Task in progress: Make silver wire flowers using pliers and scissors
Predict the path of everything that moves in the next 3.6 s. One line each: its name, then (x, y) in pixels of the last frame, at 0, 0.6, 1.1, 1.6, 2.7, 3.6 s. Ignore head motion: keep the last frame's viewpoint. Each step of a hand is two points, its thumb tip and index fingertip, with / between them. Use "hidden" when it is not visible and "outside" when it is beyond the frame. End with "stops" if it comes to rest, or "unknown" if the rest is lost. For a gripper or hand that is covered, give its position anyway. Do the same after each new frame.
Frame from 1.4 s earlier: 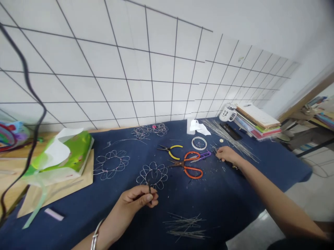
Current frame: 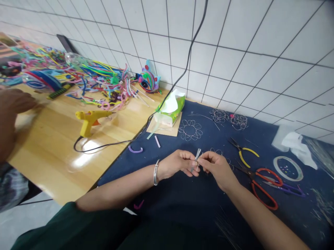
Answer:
bundle of short silver wires: (197, 157) (192, 157) (191, 160) (192, 160) (191, 157) (205, 177)
left hand: (198, 163)/(198, 166) (191, 159)/(193, 159) (191, 162)/(192, 163) (192, 163)/(193, 164) (193, 162)/(192, 163) (201, 180)/(204, 180)
right hand: (200, 159)/(200, 161) (195, 163)/(194, 164) (194, 163)/(194, 168) (195, 164)/(194, 168) (230, 167)/(228, 164) (259, 177)/(253, 173)

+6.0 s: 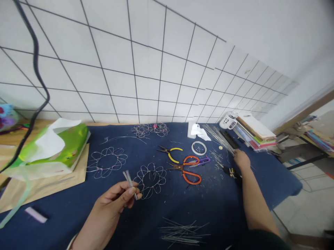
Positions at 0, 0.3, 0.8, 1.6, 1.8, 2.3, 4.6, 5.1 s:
bundle of short silver wires: (130, 185) (123, 182) (114, 179) (129, 184) (124, 182) (126, 182) (131, 183) (132, 184)
left hand: (135, 190)/(137, 184) (129, 188)/(130, 181) (122, 185)/(121, 179) (133, 190)/(135, 190) (128, 188)/(129, 190) (128, 189)/(131, 189) (136, 188)/(139, 187) (137, 189)/(139, 187)
right hand: (233, 155)/(235, 152) (235, 156)/(236, 153) (235, 155)/(236, 153) (166, 143)/(168, 146) (140, 141)/(145, 139) (139, 137)/(142, 135) (236, 153)/(238, 153) (243, 152)/(244, 153)

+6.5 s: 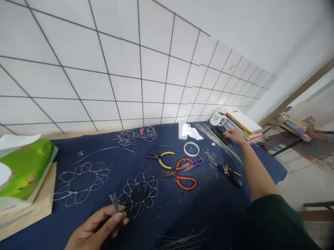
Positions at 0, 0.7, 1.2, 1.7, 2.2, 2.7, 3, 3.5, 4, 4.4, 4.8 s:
bundle of short silver wires: (116, 206) (117, 206) (94, 202) (78, 214) (85, 213) (84, 211) (82, 211) (84, 209) (86, 208) (89, 209) (92, 207)
long straight silver wire: (222, 135) (206, 132) (127, 156) (68, 217) (80, 210) (79, 207) (77, 207) (72, 206) (79, 199) (94, 188) (105, 179)
left hand: (123, 217)/(123, 207) (123, 216)/(124, 207) (98, 208)/(104, 208) (78, 227)/(86, 218) (85, 223)/(91, 215) (83, 218)/(88, 212) (82, 220)/(87, 214) (83, 219)/(89, 212) (86, 217)/(89, 213) (87, 217)/(89, 217) (93, 213)/(94, 215)
right hand: (225, 133)/(226, 133) (212, 138)/(209, 134) (128, 178)/(128, 177) (75, 207)/(76, 203) (74, 214)/(72, 213) (73, 211)/(72, 210) (69, 213)/(66, 214) (60, 212)/(57, 214) (68, 205)/(68, 203) (153, 184)/(150, 183) (200, 174)/(197, 169)

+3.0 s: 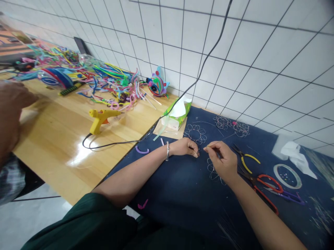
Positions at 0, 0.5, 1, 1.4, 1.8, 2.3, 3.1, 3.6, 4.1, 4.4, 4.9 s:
bundle of short silver wires: (198, 153) (199, 153) (200, 153) (201, 154) (202, 154) (204, 156) (209, 160) (210, 163) (209, 164) stops
orange-handled scissors: (264, 188) (264, 188) (264, 188) (264, 188) (264, 188) (261, 189) (243, 183) (232, 178) (231, 177) (231, 178) (231, 180)
long straight silver wire: (204, 149) (204, 147) (207, 146) (216, 145) (223, 145) (233, 144) (239, 141) (252, 149) (253, 155) stops
left hand: (198, 157)/(198, 156) (198, 157)/(199, 156) (199, 157)/(200, 157) (200, 158)/(199, 159) (202, 158)/(200, 160) (205, 158)/(202, 160) (210, 162)/(207, 164) (210, 165)/(210, 167) (210, 166)/(210, 168) (209, 167)/(208, 169) (208, 169)/(208, 171)
right hand: (209, 150)/(208, 149) (208, 146)/(205, 146) (211, 145)/(208, 144) (246, 175)/(241, 172) (299, 218)/(292, 207) (273, 203)/(259, 181) (244, 186)/(236, 169) (223, 177)/(226, 167) (221, 176)/(224, 168) (221, 177)/(224, 169) (221, 178)/(223, 173)

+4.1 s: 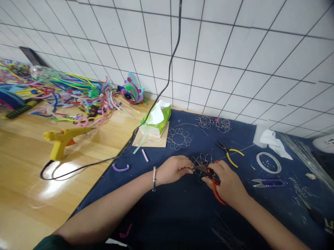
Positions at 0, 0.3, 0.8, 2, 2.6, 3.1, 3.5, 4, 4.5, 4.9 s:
bundle of short silver wires: (193, 168) (193, 169) (194, 170) (199, 185) (202, 196) (191, 161) (187, 157) (187, 154) stops
orange-handled scissors: (213, 179) (214, 180) (215, 182) (223, 199) (230, 208) (252, 187) (248, 185) (255, 183) stops
long straight silver wire: (226, 156) (225, 158) (226, 157) (229, 165) (224, 163) (214, 144) stops
left hand: (193, 171)/(194, 172) (193, 172)/(193, 174) (192, 174)/(193, 176) (197, 189)/(196, 193) (202, 205)/(200, 206) (192, 166)/(192, 168) (187, 160)/(187, 162) (190, 161)/(190, 164) (191, 158)/(190, 161) (190, 157)/(189, 160)
right hand: (206, 178)/(208, 169) (206, 179)/(209, 170) (207, 181)/(209, 174) (218, 193)/(215, 190) (222, 204)/(225, 208) (245, 187)/(245, 175) (250, 186)/(248, 175) (189, 154)/(189, 153) (191, 152)/(193, 155) (193, 151)/(194, 155)

